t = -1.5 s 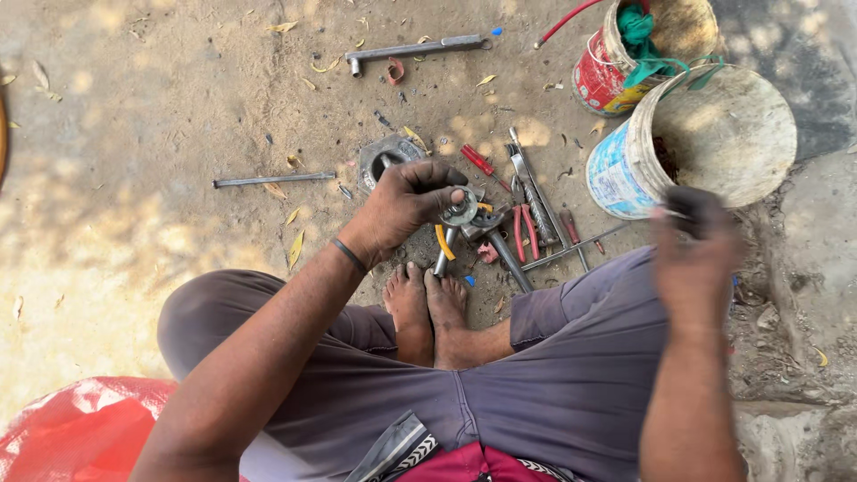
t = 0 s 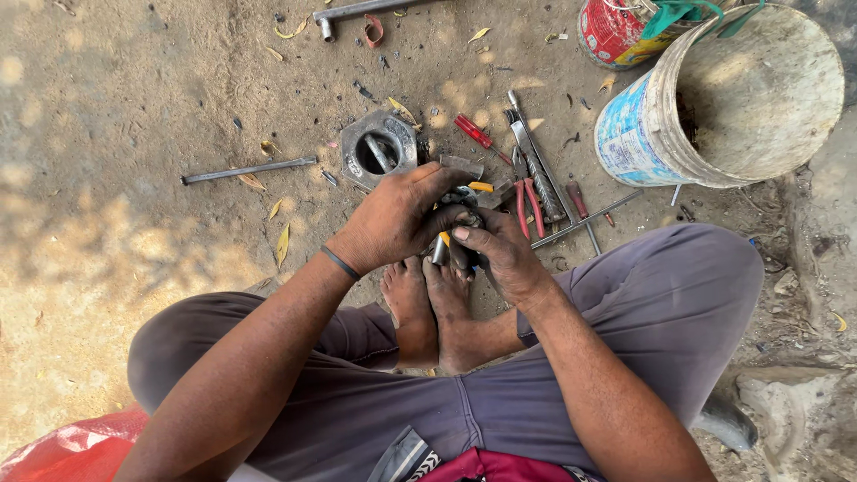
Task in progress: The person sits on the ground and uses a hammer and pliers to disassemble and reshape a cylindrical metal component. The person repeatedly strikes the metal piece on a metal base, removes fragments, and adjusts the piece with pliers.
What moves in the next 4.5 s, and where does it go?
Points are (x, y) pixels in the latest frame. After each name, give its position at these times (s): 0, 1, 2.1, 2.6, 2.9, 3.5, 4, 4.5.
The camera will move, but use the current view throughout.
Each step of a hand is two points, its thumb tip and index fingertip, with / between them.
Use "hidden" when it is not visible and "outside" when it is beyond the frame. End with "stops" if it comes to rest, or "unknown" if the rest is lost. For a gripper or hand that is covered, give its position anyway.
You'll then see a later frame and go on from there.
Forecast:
small steel-handled hammer: (443, 244) (443, 244) (443, 244) (443, 244) (440, 193) (502, 84) (406, 144) (394, 157)
round metal and black plastic end cap: (459, 217) (464, 202) (446, 211) (389, 158) (385, 150) (405, 153) (399, 156) (396, 157)
left hand: (462, 219)/(472, 174) (466, 212)/(475, 156) (441, 197)/(437, 196) (391, 163)/(380, 148) (398, 147)/(386, 137) (409, 154)/(398, 143) stops
right hand: (461, 230)/(445, 230) (448, 228)/(474, 186) (468, 204)/(453, 204) (445, 238)/(458, 233) (430, 202)/(442, 213) (509, 147)/(522, 145) (430, 192)/(445, 182) (421, 187)/(438, 182)

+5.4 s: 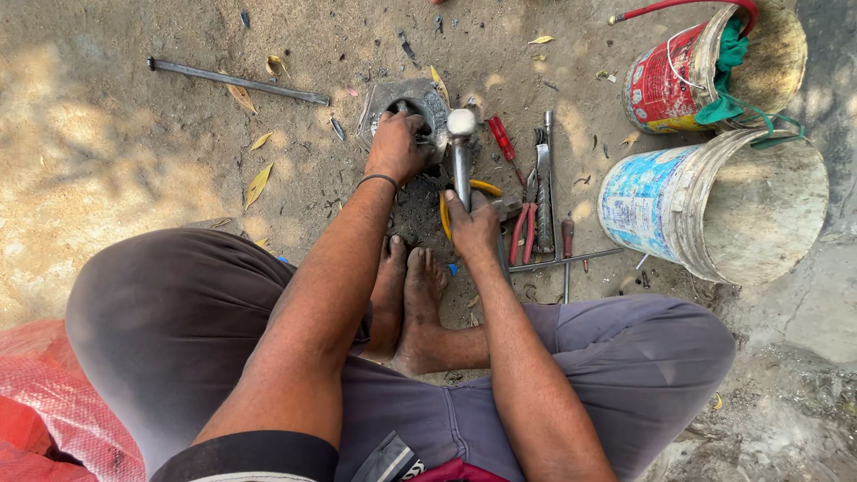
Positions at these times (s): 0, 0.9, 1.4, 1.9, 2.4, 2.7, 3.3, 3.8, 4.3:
small steel-handled hammer: (461, 151) (494, 134) (549, 101) (470, 156) (496, 141) (477, 138) (453, 151) (689, 68) (438, 168)
round metal and black plastic end cap: (427, 137) (434, 138) (438, 139) (435, 126) (436, 115) stops
left hand: (435, 148)/(430, 118) (444, 154)/(434, 103) (444, 150)/(437, 107) (444, 149)/(425, 86) (430, 150)/(429, 85) (430, 149)/(434, 91) (430, 136)/(430, 96) (399, 109)/(400, 80) (398, 107)/(390, 64)
right hand: (446, 180)/(455, 198) (471, 173)/(471, 185) (520, 154)/(511, 163) (447, 178)/(453, 203) (463, 166)/(465, 186) (466, 170)/(465, 189) (428, 167)/(434, 191) (629, 112)/(609, 127) (416, 181)/(432, 185)

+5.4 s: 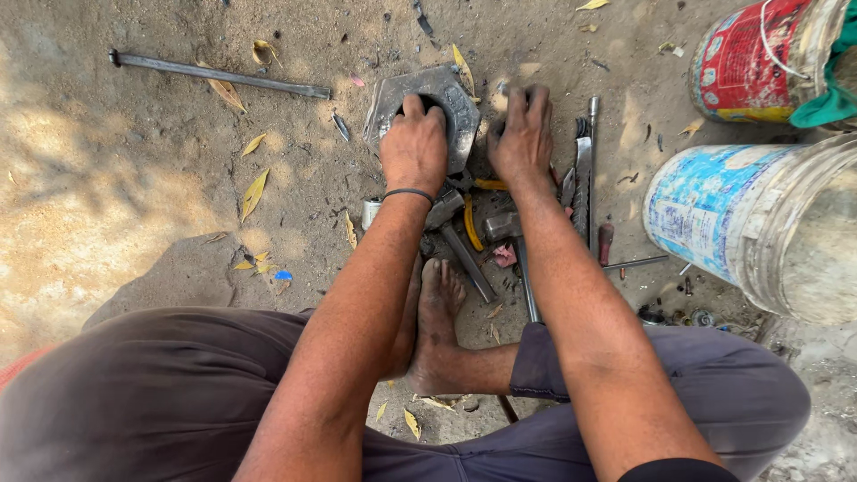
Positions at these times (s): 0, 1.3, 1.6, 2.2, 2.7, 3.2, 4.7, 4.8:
hexagonal iron weight: (423, 120) (423, 120) (423, 120) (442, 140) stops
round metal and black plastic end cap: hidden hidden hidden hidden (735, 310) (688, 326) hidden hidden
left hand: (432, 122)/(433, 117) (435, 106)/(435, 110) (443, 105)/(434, 124) (451, 95)/(457, 93) (749, 319)/(720, 296) (521, 269)/(516, 240) (399, 212)/(368, 194) (401, 214)/(370, 197)
right hand: (489, 126)/(505, 71) (746, 400)/(773, 387) (647, 430)/(655, 433) (678, 411)/(678, 411) (801, 405)/(745, 321) (804, 388)/(724, 308) (649, 375)/(664, 360) (624, 346)/(631, 333)

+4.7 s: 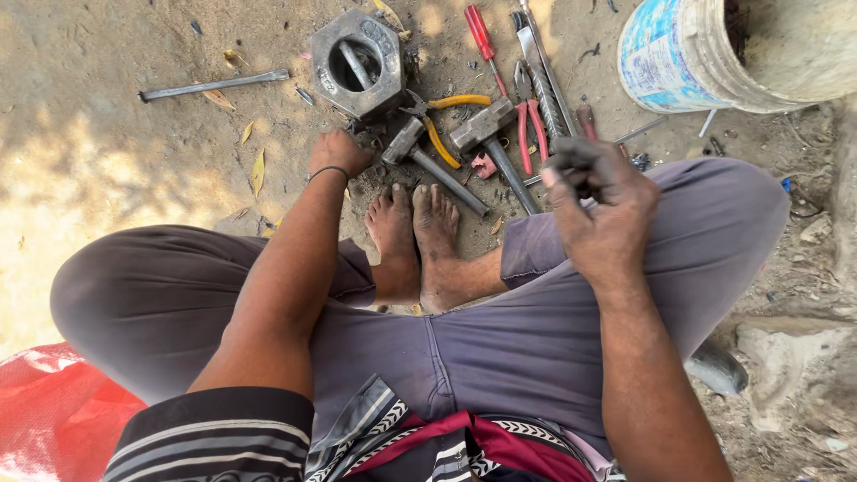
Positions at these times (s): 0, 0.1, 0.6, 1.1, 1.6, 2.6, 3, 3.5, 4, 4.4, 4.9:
cylindrical metal casing: hidden hidden (401, 93) (388, 127) (347, 129) (331, 97) (270, 36) (423, 135) (431, 142) (418, 121) (370, 2)
yellow wrapped coil spool: hidden hidden (405, 92) (396, 127) (365, 127) (349, 95) (271, 36) (368, 100) (437, 146) (419, 127) outside
left hand: (375, 154)/(350, 149) (378, 155)/(351, 150) (390, 53)/(409, 71) (382, 74)/(412, 82) (324, 66)/(363, 111) (309, 36)/(346, 62) (360, 81)/(286, 9) (417, 164)/(433, 70) (327, 26)/outside (324, 18)/outside (372, 90)/outside
right hand: (550, 165)/(560, 146) (539, 159)/(545, 147) (540, 150)/(542, 147) (459, 163)/(469, 141) (378, 157)/(385, 138) outside (475, 127)/(473, 112) (416, 152)/(421, 115) (473, 126)/(433, 117) (444, 101)/(423, 87) outside

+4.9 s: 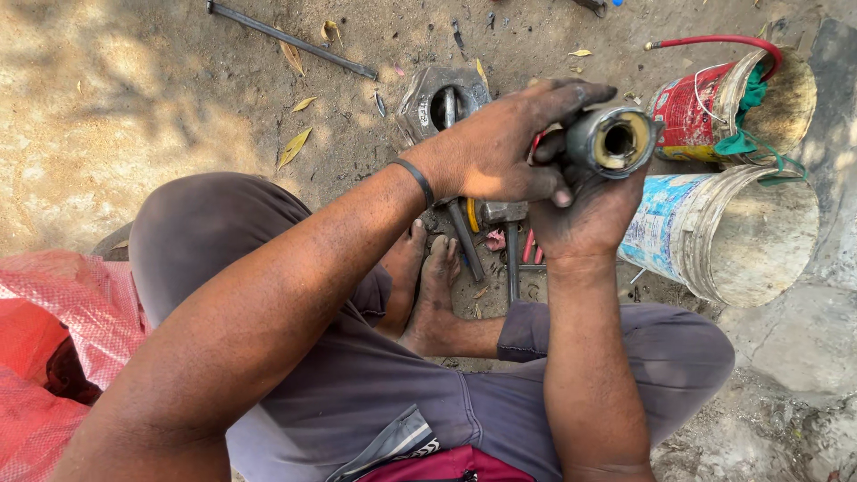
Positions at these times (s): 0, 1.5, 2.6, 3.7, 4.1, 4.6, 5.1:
cylindrical metal casing: (611, 142) (516, 135) (656, 84) (506, 128) (585, 211) (604, 279) (649, 365)
yellow wrapped coil spool: (621, 141) hidden (650, 45) (520, 91) (484, 104) (474, 114) (448, 132)
left hand: (554, 189)/(601, 83) (505, 141)/(536, 86) (533, 53)/(519, 7) (517, 59)/(503, 109) (501, 53)/(491, 84) (500, 73)/(486, 92) (458, 109)/(452, 117)
right hand: (664, 123)/(591, 110) (578, 141)/(572, 131) (587, 96)/(669, 56) (491, 161)/(522, 96) (560, 231)/(619, 193) (592, 305)/(682, 289) (684, 404)/(756, 399)

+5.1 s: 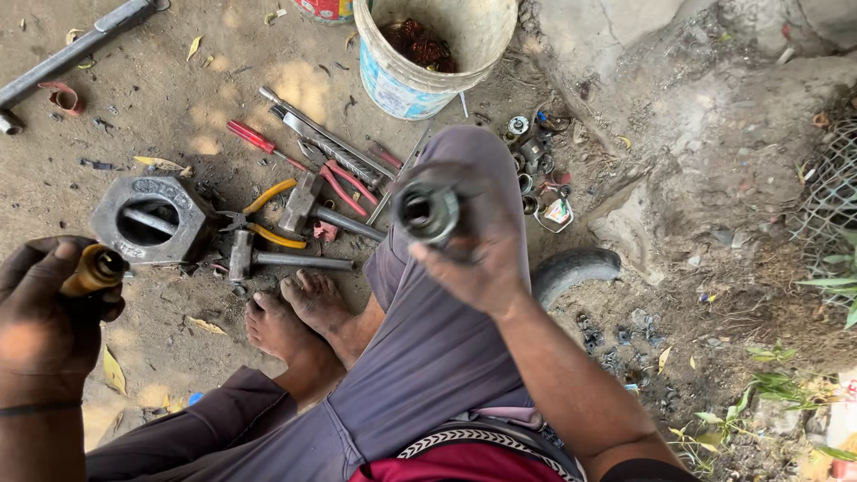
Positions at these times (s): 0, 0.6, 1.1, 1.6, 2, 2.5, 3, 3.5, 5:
yellow-handled pliers: (258, 218) (258, 218) (258, 218) (258, 218) (258, 218) (258, 218) (258, 218) (258, 208) (211, 263)
cylindrical metal casing: (431, 212) (465, 100) stops
yellow wrapped coil spool: (94, 269) (149, 234) (146, 244) (171, 240) (195, 238) (204, 232) (102, 227) (67, 215) (58, 215)
left hand: (66, 253)/(77, 259) (116, 221)/(144, 220) (139, 233)/(153, 229) (189, 270)/(166, 235) (211, 274)/(187, 221) (216, 268)/(195, 226) (137, 238)/(116, 203) outside/(76, 183) (27, 211)/(62, 185)
right hand: (414, 243)/(433, 180) (553, 128)/(573, 101) (196, 247)/(183, 222) (207, 230)/(207, 223) (232, 232)/(224, 220) (237, 238)/(230, 216) (245, 244)/(248, 235) (271, 242)/(263, 225) (221, 290)/(215, 283)

